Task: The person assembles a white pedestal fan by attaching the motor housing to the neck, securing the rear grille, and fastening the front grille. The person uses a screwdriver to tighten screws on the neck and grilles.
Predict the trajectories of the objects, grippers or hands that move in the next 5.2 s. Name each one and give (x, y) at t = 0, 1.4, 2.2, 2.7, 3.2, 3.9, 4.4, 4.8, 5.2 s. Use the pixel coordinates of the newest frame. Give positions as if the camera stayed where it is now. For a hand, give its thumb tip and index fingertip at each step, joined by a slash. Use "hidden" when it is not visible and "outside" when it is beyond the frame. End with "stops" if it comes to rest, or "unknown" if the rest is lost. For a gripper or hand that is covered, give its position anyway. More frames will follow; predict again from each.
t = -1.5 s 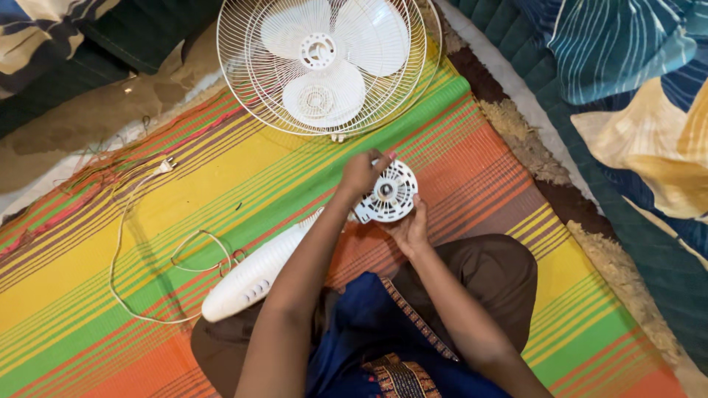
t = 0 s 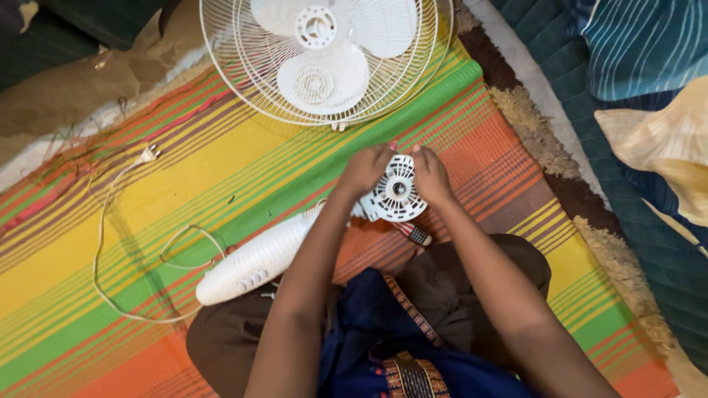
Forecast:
white fan motor housing with neck: (312, 224) (314, 230) (314, 235) (317, 233) (318, 231) (318, 234) (319, 238) (318, 238) (311, 238)
left hand: (393, 147)/(392, 149) (367, 210)/(355, 194) (359, 202)/(358, 199) (355, 197)/(359, 197) (356, 196)/(360, 192) (356, 197)/(354, 186) (388, 221)/(358, 189) (385, 224)/(353, 193) (368, 242)/(329, 199)
right hand: (420, 147)/(414, 155) (420, 174)/(431, 173) (364, 224)/(405, 194) (366, 222)/(406, 192) (384, 206)/(412, 192) (393, 211)/(419, 197) (415, 187)/(415, 180) (413, 190)/(413, 187) (414, 186)/(410, 180)

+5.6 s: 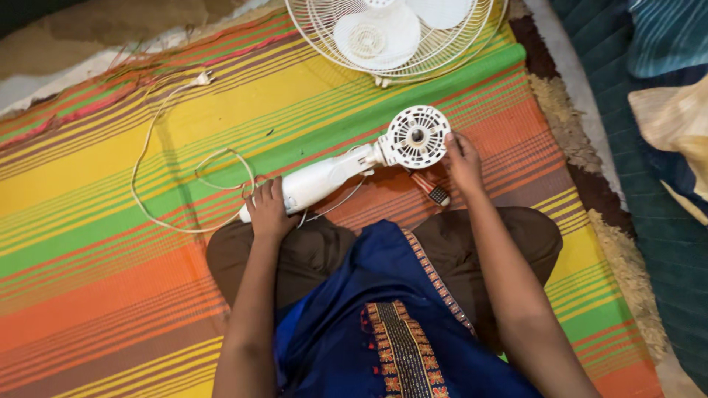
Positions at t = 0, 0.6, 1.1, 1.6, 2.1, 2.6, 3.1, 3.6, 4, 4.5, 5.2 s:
white fan motor housing with neck: (343, 168) (343, 171) (345, 166) (343, 167) (344, 168) (336, 170) (332, 174) (332, 172) (332, 170) (335, 163) (327, 166)
white wire rear fan grille: (385, 11) (385, 11) (385, 11) (385, 11) (385, 11) (385, 11) (385, 11) outside outside (402, 56) (403, 132)
screwdriver with red and white handle: (427, 187) (427, 187) (423, 181) (418, 187) (444, 191) (453, 189) (449, 203) stops
left hand: (303, 217)/(277, 178) (295, 214)/(283, 178) (303, 212)/(280, 176) (303, 214)/(275, 181) (292, 215)/(274, 181) (299, 214)/(270, 179) (303, 208)/(273, 178) (306, 207)/(276, 176) (306, 204)/(276, 176) (309, 204)/(278, 170) (277, 195)/(292, 177)
right hand: (450, 137)/(443, 135) (436, 155)/(442, 129) (415, 211)/(431, 178) (420, 211)/(430, 184) (461, 194)/(465, 181) (470, 204)/(467, 183) (435, 75)/(442, 71) (413, 62)/(410, 70) (418, 51)/(409, 53) (481, 120)/(482, 121) (469, 238)/(469, 211)

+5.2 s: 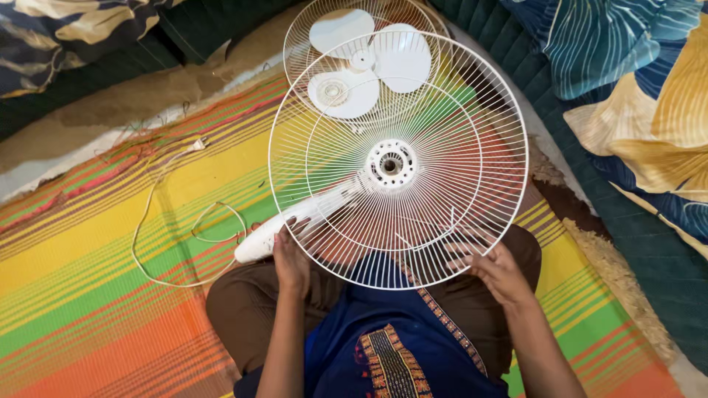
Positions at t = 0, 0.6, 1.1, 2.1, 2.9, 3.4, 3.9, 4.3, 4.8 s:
round white plastic lock nut: (333, 92) (333, 92) (333, 92) (333, 92) (333, 92) (333, 92) (333, 92) (323, 93) (300, 79)
left hand: (280, 235)/(293, 218) (345, 270)/(345, 261) (331, 259)/(330, 250) (345, 264)/(328, 246) (355, 273)/(340, 259) (298, 246)/(283, 241) (300, 84)/(297, 79) (314, 120)/(321, 101) (304, 107)/(297, 95)
right hand: (469, 255)/(465, 231) (507, 193)/(501, 192) (505, 170)/(500, 163) (504, 136)/(500, 130) (502, 133)/(497, 124) (541, 135)/(521, 134) (486, 152)/(474, 149) (484, 159)/(478, 157) (490, 161)/(488, 158)

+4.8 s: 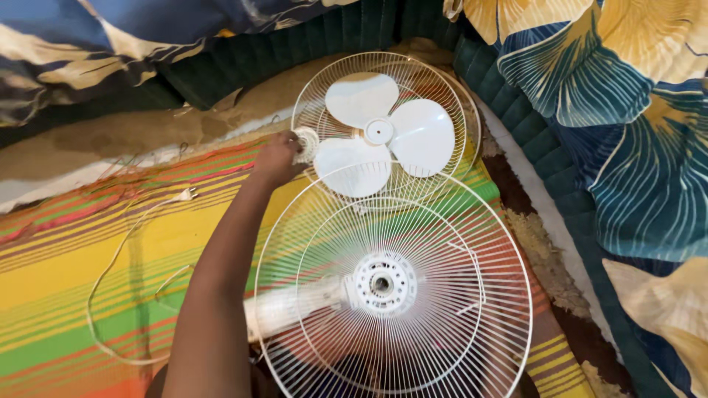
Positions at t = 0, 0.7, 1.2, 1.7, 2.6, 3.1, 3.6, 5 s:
white fan motor housing with neck: (310, 301) (310, 301) (310, 301) (310, 301) (298, 299) (319, 295) (323, 299) (390, 291)
white wire rear fan grille: (384, 284) (384, 284) (384, 284) (372, 295) (381, 176) (385, 143) (380, 180) (380, 180)
round white plastic lock nut: (303, 144) (319, 294) (365, 292) (366, 293) (370, 174) (373, 141) (357, 150) hidden
left hand: (305, 168)/(299, 153) (296, 314)/(309, 294) (340, 321)/(344, 289) (280, 373)/(244, 350) (224, 332)/(184, 305) (222, 363)/(212, 320) (218, 371)/(214, 330) (301, 389)/(294, 323)
right hand: (505, 266)/(504, 261) (425, 368)/(462, 312) (362, 318)/(369, 273) (375, 321)/(398, 262) (512, 248)/(503, 218) (458, 179)/(454, 165) (403, 291)/(422, 250) (415, 291)/(400, 282)

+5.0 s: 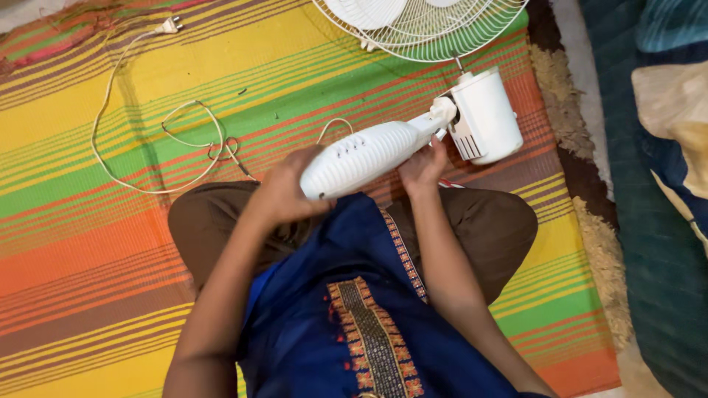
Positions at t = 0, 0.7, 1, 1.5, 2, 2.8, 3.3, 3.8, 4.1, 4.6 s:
white fan motor housing with neck: (412, 135) (401, 139) (399, 135) (394, 131) (391, 132) (387, 131) (386, 127) (381, 129) (384, 134) (398, 124)
small dark screw: hidden (276, 106) (276, 106) (276, 106) (276, 106) (276, 106) (276, 106) (268, 112) (263, 116) (288, 129)
left hand: (328, 204)/(320, 145) (322, 223)/(322, 184) (317, 221)/(326, 187) (316, 218)/(326, 184) (314, 218)/(319, 184) (315, 221)/(321, 186) (316, 215)/(322, 186) (324, 215)/(321, 174) (324, 219)/(320, 170) (327, 218)/(322, 161)
right hand: (437, 137)/(420, 131) (419, 128)/(435, 125) (417, 123)/(431, 120) (411, 120)/(426, 119) (410, 123)/(423, 121) (408, 119)/(422, 116) (407, 115)/(420, 112) (368, 128)/(377, 110) (276, 122)/(271, 116) (296, 134)/(299, 128)

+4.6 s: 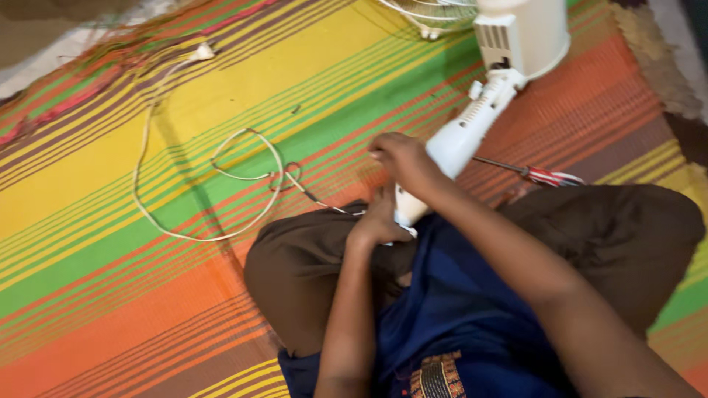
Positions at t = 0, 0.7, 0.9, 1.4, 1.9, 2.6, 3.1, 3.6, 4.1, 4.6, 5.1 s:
white fan motor housing with neck: (469, 126) (452, 131) (452, 130) (454, 128) (450, 129) (453, 129) (452, 128) (457, 121) stops
screwdriver with red and white handle: (533, 174) (533, 174) (533, 174) (533, 174) (533, 174) (533, 174) (511, 167) (554, 172) (511, 202) (511, 176) (506, 171)
small dark screw: (371, 153) (448, 171) (448, 173) (475, 179) (441, 175) (446, 174) hidden hidden hidden hidden hidden
left hand: (410, 237)/(392, 179) (409, 224)/(391, 170) (408, 224)/(392, 171) (422, 210)/(401, 161) (417, 207)/(401, 159) (420, 207)/(400, 159) (417, 205)/(400, 158) (437, 196)/(418, 154) (456, 199)/(452, 183) (427, 190)/(402, 149) (424, 190)/(404, 151)
right hand: (375, 157)/(377, 150) (448, 169)/(452, 166) (447, 169)/(452, 168) (470, 179)/(472, 173) (445, 179)/(444, 173) (444, 180)/(450, 171) (502, 178)/(517, 153) (570, 199)/(559, 162) (521, 230)/(523, 202) (516, 199)/(525, 174) (513, 194)/(514, 169)

